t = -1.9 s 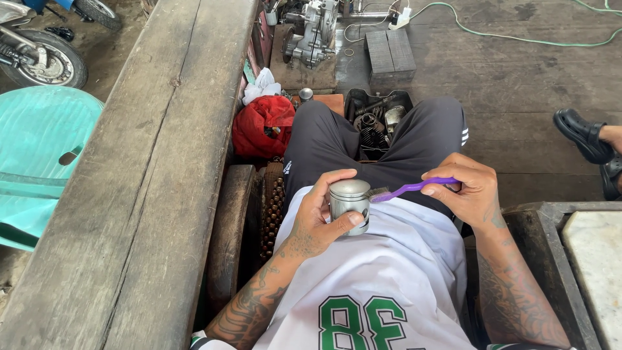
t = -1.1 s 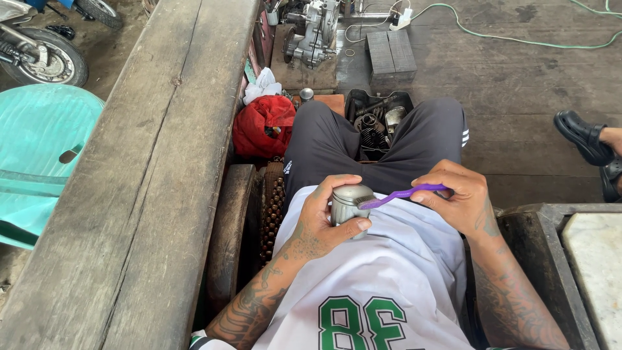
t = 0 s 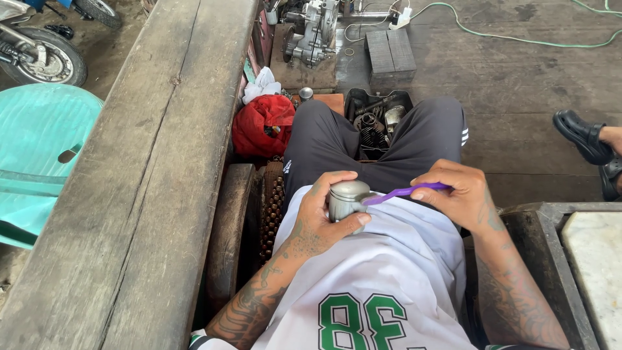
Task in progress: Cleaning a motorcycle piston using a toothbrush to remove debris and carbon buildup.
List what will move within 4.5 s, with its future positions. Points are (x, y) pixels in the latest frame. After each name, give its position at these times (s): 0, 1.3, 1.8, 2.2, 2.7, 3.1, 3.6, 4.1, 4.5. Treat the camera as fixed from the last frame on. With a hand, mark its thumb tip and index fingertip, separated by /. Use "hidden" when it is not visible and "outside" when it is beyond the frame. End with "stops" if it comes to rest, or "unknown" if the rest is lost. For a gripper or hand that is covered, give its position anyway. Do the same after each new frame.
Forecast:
silver metal piston: (348, 204) (340, 199) (334, 198) (334, 201) (329, 196) (321, 186) (329, 195) (311, 177) (306, 174)
purple toothbrush: (400, 192) (385, 211) (371, 209) (375, 207) (396, 191) (381, 196) (394, 193) (365, 205) (368, 216)
left hand: (369, 217)/(354, 178) (329, 186)/(347, 174) (325, 182)/(342, 171) (319, 180)/(342, 172) (319, 180)/(338, 169) (315, 174)/(319, 153) (326, 181)/(339, 164) (304, 175)/(300, 148) (317, 183)/(293, 151)
right hand: (410, 191)/(411, 187) (393, 212)/(392, 207) (383, 211)/(380, 209) (384, 208)/(381, 205) (410, 187)/(411, 174) (399, 200)/(394, 193) (412, 189)/(412, 177) (382, 219)/(379, 225) (374, 230)/(368, 246)

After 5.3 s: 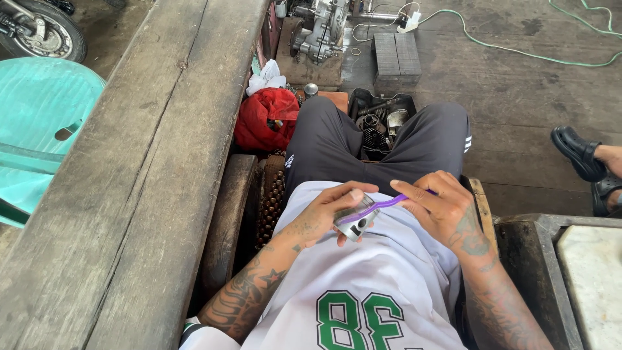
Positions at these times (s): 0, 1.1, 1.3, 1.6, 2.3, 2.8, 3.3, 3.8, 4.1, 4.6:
silver metal piston: (356, 216) (343, 203) (343, 201) (344, 202) (339, 197) (339, 196) (337, 192) (329, 195) (333, 202) (338, 209)
purple toothbrush: (385, 204) (388, 203) (374, 215) (375, 214) (375, 209) (388, 198) (381, 195) (377, 202) (371, 214) (384, 215)
left hand: (359, 194)/(377, 189) (340, 183)/(364, 177) (338, 182)/(363, 176) (340, 181)/(364, 176) (333, 176)/(358, 172) (333, 176)/(357, 172) (329, 171)/(353, 169) (324, 179)/(343, 169) (329, 187)/(347, 172) (335, 197)/(352, 179)
right hand: (399, 199)/(394, 184) (403, 206)/(394, 192) (387, 220)/(379, 206) (388, 219)/(379, 206) (388, 216)/(380, 202) (400, 204)/(392, 190) (395, 201)/(388, 187) (397, 200)/(387, 189) (389, 213)/(380, 203) (399, 212)/(393, 205)

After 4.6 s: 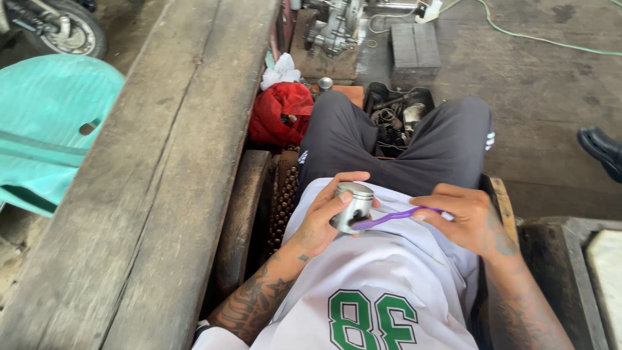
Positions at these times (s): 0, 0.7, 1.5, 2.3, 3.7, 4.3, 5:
silver metal piston: (352, 208) (354, 208) (355, 210) (350, 208) (349, 206) (350, 205) (342, 198)
purple toothbrush: (399, 215) (403, 214) (401, 213) (411, 204) (412, 195) (397, 210) (400, 208)
left hand: (349, 196)/(367, 177) (351, 199)/(369, 177) (351, 197)/(372, 183) (346, 194)/(369, 181) (340, 188)/(365, 178) (342, 186)/(363, 176) (336, 182)/(355, 169)
right hand: (415, 212)/(409, 205) (417, 212)/(413, 205) (418, 210)/(417, 206) (423, 204)/(423, 201) (428, 199)/(426, 198) (406, 212)/(406, 210) (415, 204)/(415, 207)

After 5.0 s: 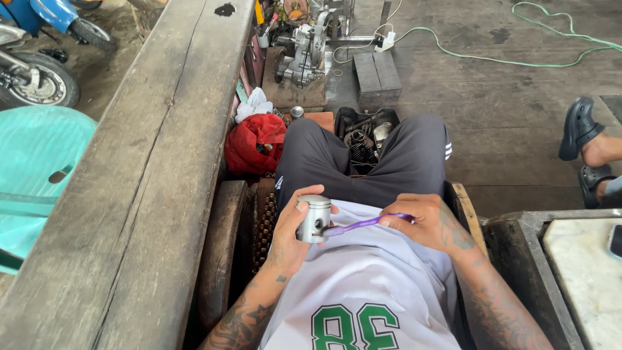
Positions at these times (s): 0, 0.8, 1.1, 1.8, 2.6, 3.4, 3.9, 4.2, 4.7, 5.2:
purple toothbrush: (367, 223) (348, 241) (363, 224) (356, 228) (356, 230) (370, 218) (366, 225) (362, 228) stops
right hand: (380, 217)/(381, 219) (357, 238)/(359, 237) (375, 222)/(375, 220) (368, 226)/(368, 225) (367, 228)/(369, 227) (379, 216)/(382, 219) (375, 222)/(378, 221) (372, 224)/(375, 225) (371, 226)/(376, 225) (375, 224)/(382, 222)

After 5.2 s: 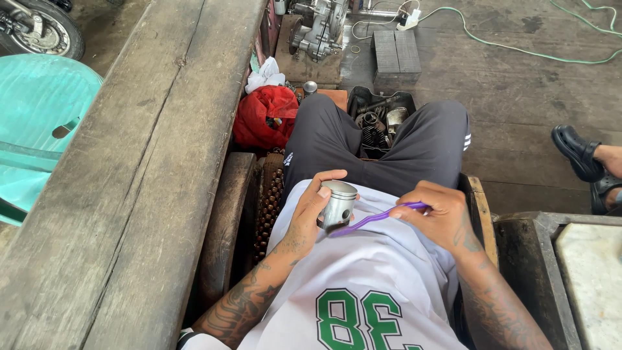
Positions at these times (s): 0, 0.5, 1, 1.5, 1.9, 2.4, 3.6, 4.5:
purple toothbrush: (377, 217) (370, 222) (366, 223) (366, 221) (370, 216) (369, 215) (395, 193) (395, 193)
right hand: (391, 210)/(397, 208) (379, 214)/(389, 211) (376, 216)/(386, 213) (378, 212)/(388, 211) (381, 208)/(390, 208) (381, 208)/(391, 210) (405, 189)/(413, 194) (405, 187)/(412, 193)

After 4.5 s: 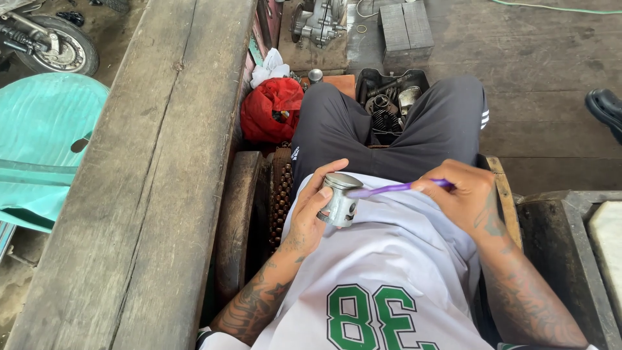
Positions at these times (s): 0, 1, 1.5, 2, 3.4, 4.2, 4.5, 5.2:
purple toothbrush: (399, 187) (396, 189) (391, 193) (390, 195) (381, 200) stops
left hand: (327, 190)/(343, 162) (325, 185)/(341, 161) (324, 185)/(339, 162) (323, 186)/(338, 165) (326, 188)/(341, 167) (324, 184)/(337, 163) (324, 188)/(339, 166) (321, 184)/(330, 161)
right hand: (410, 180)/(418, 185) (408, 181)/(418, 187) (403, 185)/(413, 192) (401, 185)/(411, 191) (392, 195)/(403, 201) (389, 200)/(402, 206) (399, 194)/(412, 202) (398, 193)/(397, 197)

